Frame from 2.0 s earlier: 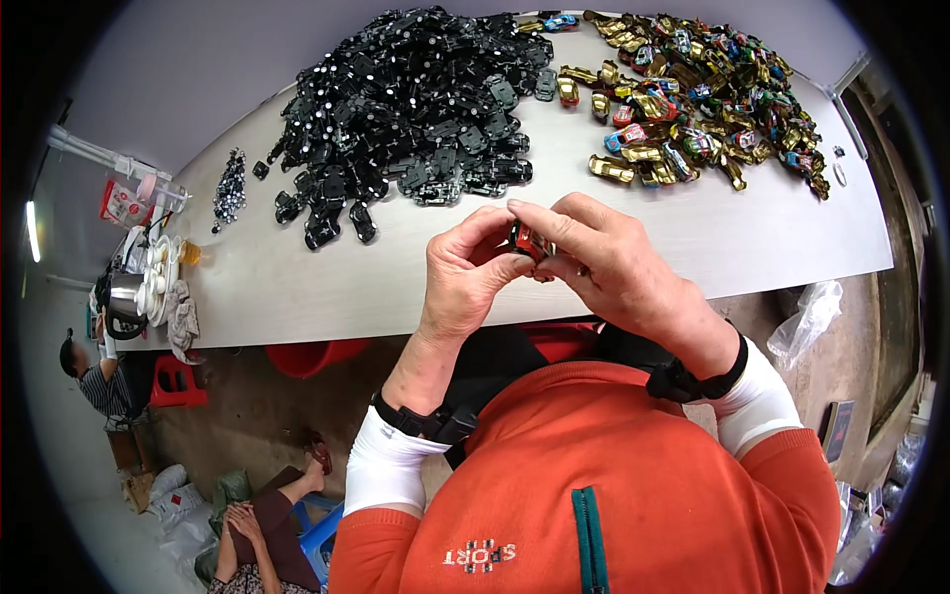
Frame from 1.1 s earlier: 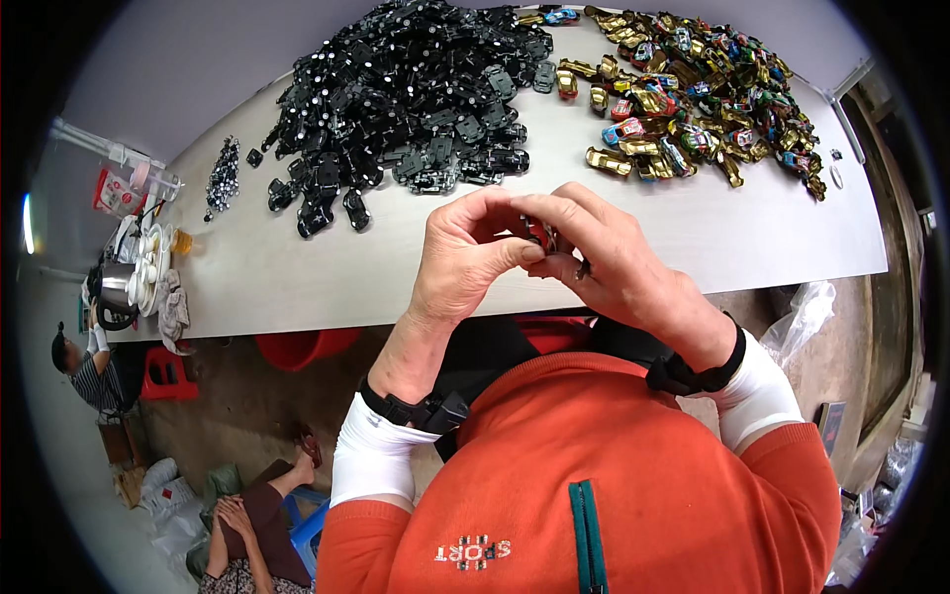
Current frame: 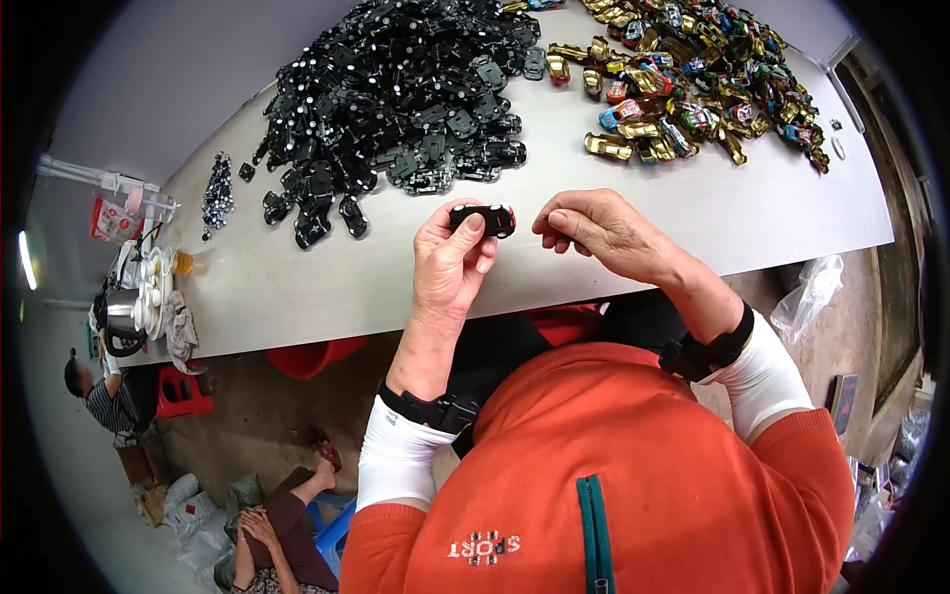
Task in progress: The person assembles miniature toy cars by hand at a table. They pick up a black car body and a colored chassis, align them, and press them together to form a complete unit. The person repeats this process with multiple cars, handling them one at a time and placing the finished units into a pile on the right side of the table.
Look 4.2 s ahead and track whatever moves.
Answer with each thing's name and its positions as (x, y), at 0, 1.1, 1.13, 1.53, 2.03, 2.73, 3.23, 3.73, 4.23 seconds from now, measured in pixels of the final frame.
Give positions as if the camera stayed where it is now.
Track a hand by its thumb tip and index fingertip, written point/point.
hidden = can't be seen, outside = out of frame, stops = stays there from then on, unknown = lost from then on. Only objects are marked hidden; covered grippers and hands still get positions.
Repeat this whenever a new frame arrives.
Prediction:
red toy car with black chassis: (482, 221) (514, 216) (515, 216) (503, 224) (524, 245) (531, 240) (529, 237) (550, 263) hidden
left hand: (477, 214)/(480, 206) (516, 207)/(505, 211) (519, 206)/(508, 211) (507, 210)/(513, 204) (534, 251)/(540, 238) (543, 246)/(547, 237) (538, 243)/(542, 237) (561, 277)/(567, 274) (560, 321)/(551, 293)
right hand: (546, 221)/(540, 231) (549, 216)/(539, 219) (547, 214)/(539, 216) (574, 222)/(558, 224) (557, 238)/(553, 248) (559, 233)/(557, 239) (553, 229)/(554, 232) (573, 228)/(571, 238) (616, 161)/(618, 153)

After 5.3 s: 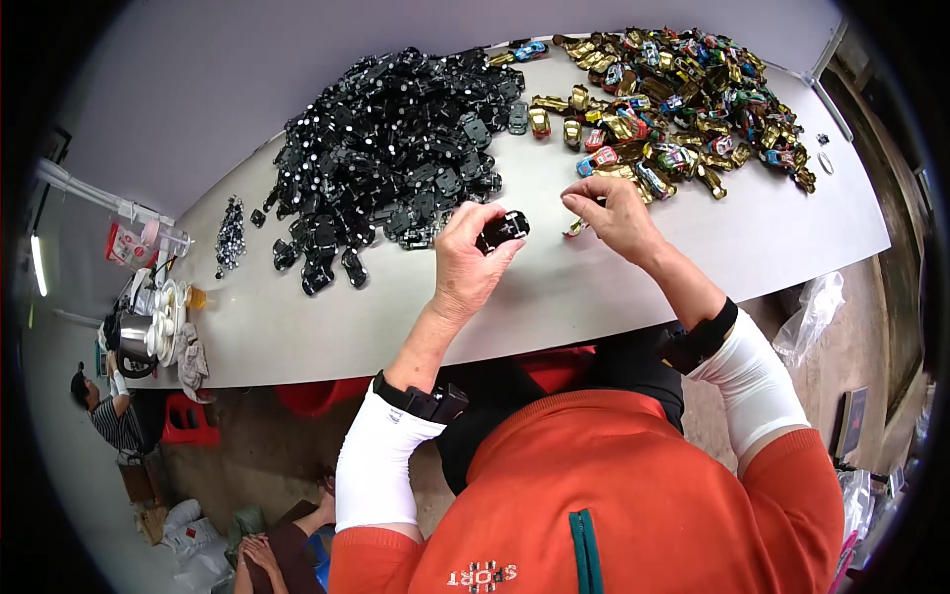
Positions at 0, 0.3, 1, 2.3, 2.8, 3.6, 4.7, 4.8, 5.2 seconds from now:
black toy car chassis: (503, 230) (510, 244) (502, 263) (508, 287) (496, 273) (466, 256) (491, 263) (490, 267) (491, 274)
red, white and gold car shell: (579, 224) (586, 229) (602, 239) (516, 248) (531, 239) (501, 261) (508, 257) (500, 267) (501, 272)
small black-handled screwdriver: hidden hidden hidden (569, 243) (566, 242) (542, 276) (550, 266) stops
left hand: (516, 241)/(504, 214) (514, 259)/(495, 211) (485, 259)/(500, 240) (489, 270)/(523, 262) (474, 273)/(500, 244) (452, 264)/(453, 235) (492, 272)/(491, 240) (495, 278)/(491, 241) (498, 286)/(496, 251)
right hand: (563, 204)/(565, 198) (535, 233)/(539, 245) (533, 274)/(530, 287) (532, 267)/(524, 241) (535, 257)/(536, 232) (505, 249)/(492, 244) (517, 275)/(508, 244) (509, 280)/(497, 244) (514, 289)/(494, 261)

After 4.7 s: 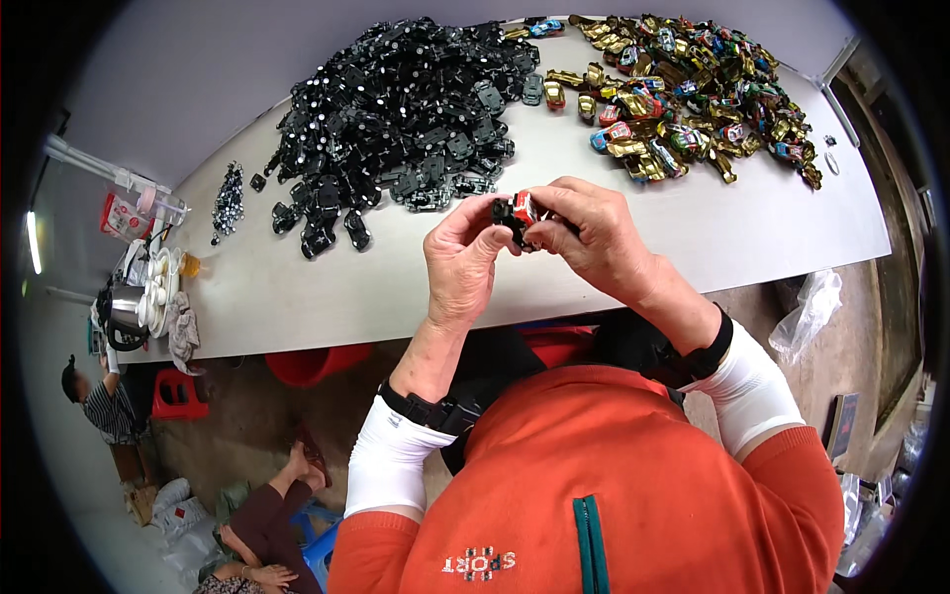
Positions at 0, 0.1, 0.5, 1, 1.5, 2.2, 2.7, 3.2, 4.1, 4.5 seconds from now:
red, white and gold car shell: (525, 212) (518, 221) (519, 226) (499, 220) (493, 208) (525, 206) (512, 214) hidden hidden hidden
small black-handled screwdriver: (567, 226) (560, 226) (567, 225) (576, 223) (577, 255) (596, 253) (585, 219) hidden hidden (552, 257)
left hand: (508, 228)/(507, 197) (511, 233)/(507, 198) (515, 240)/(513, 206) (477, 214)/(486, 188) (486, 223)/(479, 181) (519, 227)/(502, 176) (508, 222)/(509, 204) (502, 225)/(507, 220) (513, 220)/(513, 215) (509, 211)/(502, 200)
right hand: (533, 234)/(525, 200) (525, 237)/(515, 198) (530, 246)/(512, 215) (528, 244)/(528, 203) (543, 219)/(524, 204) (563, 218)/(550, 207) (549, 226)/(546, 207) (553, 236)/(539, 242) (561, 228)/(546, 229) (536, 229)/(526, 230)

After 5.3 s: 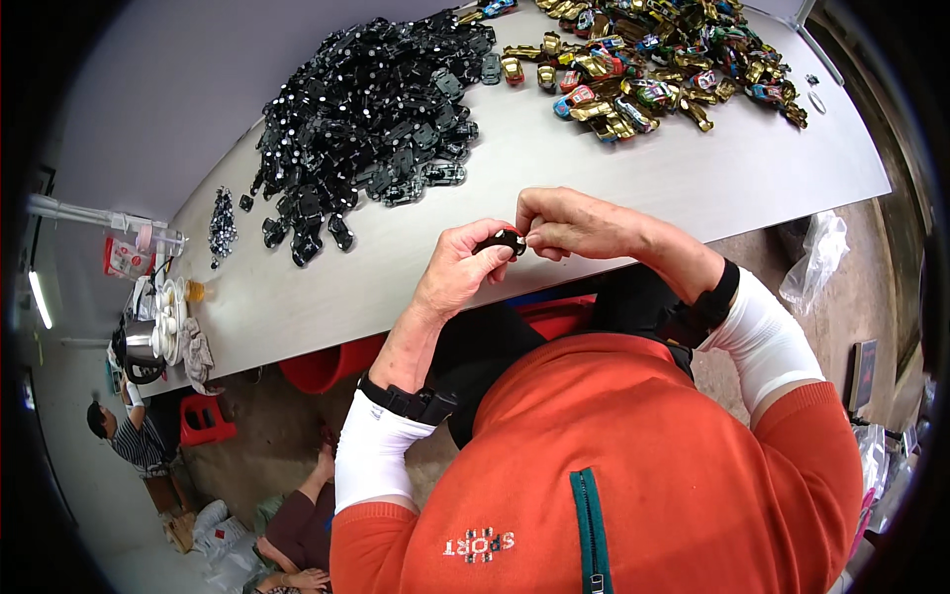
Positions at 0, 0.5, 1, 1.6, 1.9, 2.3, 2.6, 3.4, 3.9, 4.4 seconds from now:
black toy car chassis: hidden hidden hidden hidden hidden (401, 193) (401, 193) (446, 208) (455, 212) (455, 217)
blue and gold car shell: (612, 128) (612, 128) (612, 128) (601, 135) (591, 158) (560, 177) (557, 184) (504, 188) (487, 207) (501, 193)
small black-handled screwdriver: hidden hidden hidden hidden (624, 160) hidden hidden hidden hidden (539, 189)
left hand: (509, 248)/(520, 239) (514, 243)/(522, 238) (535, 298)/(525, 289) (529, 341)/(534, 313) (543, 294)/(546, 278) (526, 271)/(528, 258) (450, 234)/(447, 222) (431, 230)/(442, 226) (457, 223)/(444, 188) (449, 222)/(444, 189)
right hand: (532, 240)/(530, 240) (532, 229)/(527, 235) (646, 144)/(649, 140) (614, 132)/(615, 133) (601, 135)/(596, 138) (580, 147)/(571, 138) (580, 182)/(555, 168) (524, 207)/(510, 188) (497, 208)/(489, 204) (498, 213)/(506, 197)

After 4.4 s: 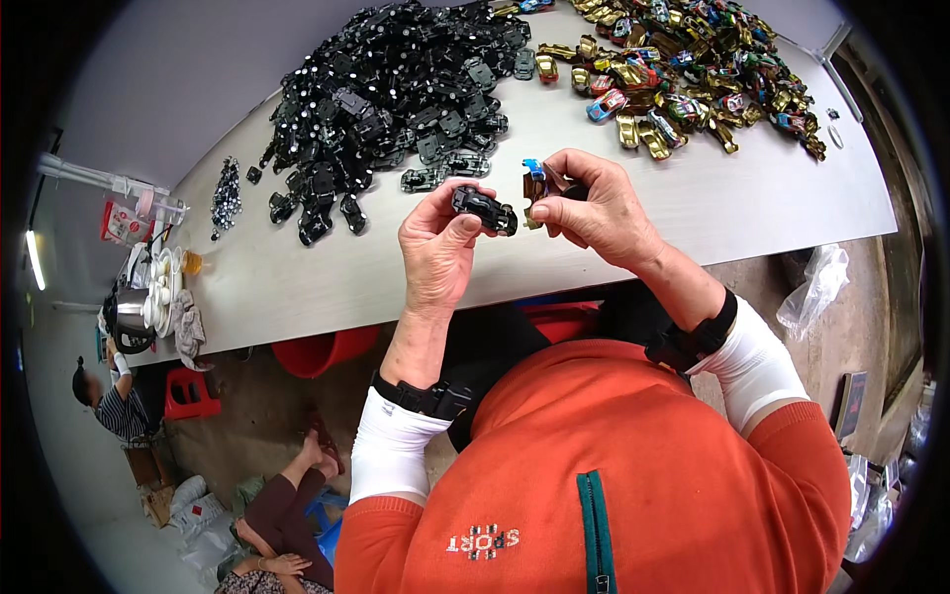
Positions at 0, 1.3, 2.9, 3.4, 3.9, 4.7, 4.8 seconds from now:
black toy car chassis: (484, 211) (515, 213) (520, 209) (524, 207) (495, 230) (534, 253) (534, 252)
blue and gold car shell: (534, 192) (526, 211) (552, 205) (554, 208) (491, 203) (544, 241) (543, 242)
small black-handled screwdriver: (573, 192) (570, 222) hidden hidden hidden hidden hidden
left hand: (477, 215)/(473, 180) (536, 230)/(524, 193) (522, 200)/(519, 190) (529, 199)/(520, 195) (500, 213)/(513, 207) (541, 259)/(550, 256) (542, 258)/(553, 251)
right hand: (530, 211)/(538, 195) (538, 241)/(535, 209) (562, 220)/(567, 220) (565, 214)/(562, 216) (581, 216)/(568, 218) (560, 245)/(556, 248) (561, 243)/(559, 249)

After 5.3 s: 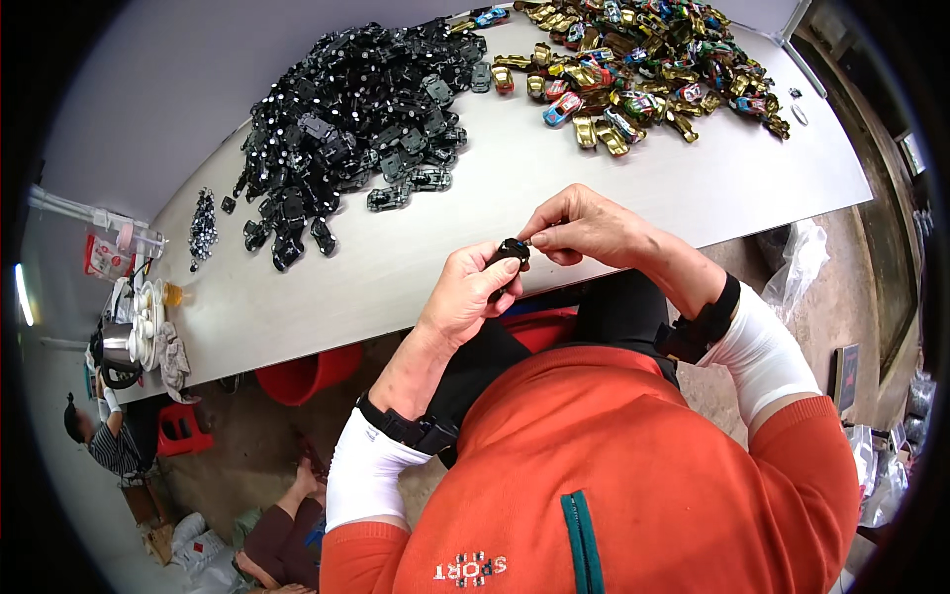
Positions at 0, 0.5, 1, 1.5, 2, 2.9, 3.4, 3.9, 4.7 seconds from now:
black toy car chassis: (387, 198) (387, 198) (387, 198) (387, 198) (480, 210) (436, 209) (443, 209) (457, 189) (458, 183)
red, blue and gold car shell: (561, 108) (561, 108) (561, 108) (561, 108) (561, 108) (530, 140) (539, 140) (516, 146) (469, 177)
small black-handled screwdriver: hidden hidden (586, 223) hidden hidden hidden hidden hidden (517, 180)
left hand: (517, 258)/(524, 265) (517, 254)/(522, 262) (539, 339)/(529, 336) (380, 213)/(368, 187) (467, 225)/(463, 202) (423, 211)/(427, 186) (432, 214)/(434, 186) (441, 189)/(446, 166) (472, 201)/(460, 164)
right hand: (534, 240)/(526, 249) (524, 237)/(519, 243) (562, 193)/(552, 202) (526, 211)/(526, 209) (488, 232)/(475, 197) (549, 142)/(528, 139) (529, 141)/(558, 139) (515, 153)/(511, 148) (485, 199)/(473, 163)

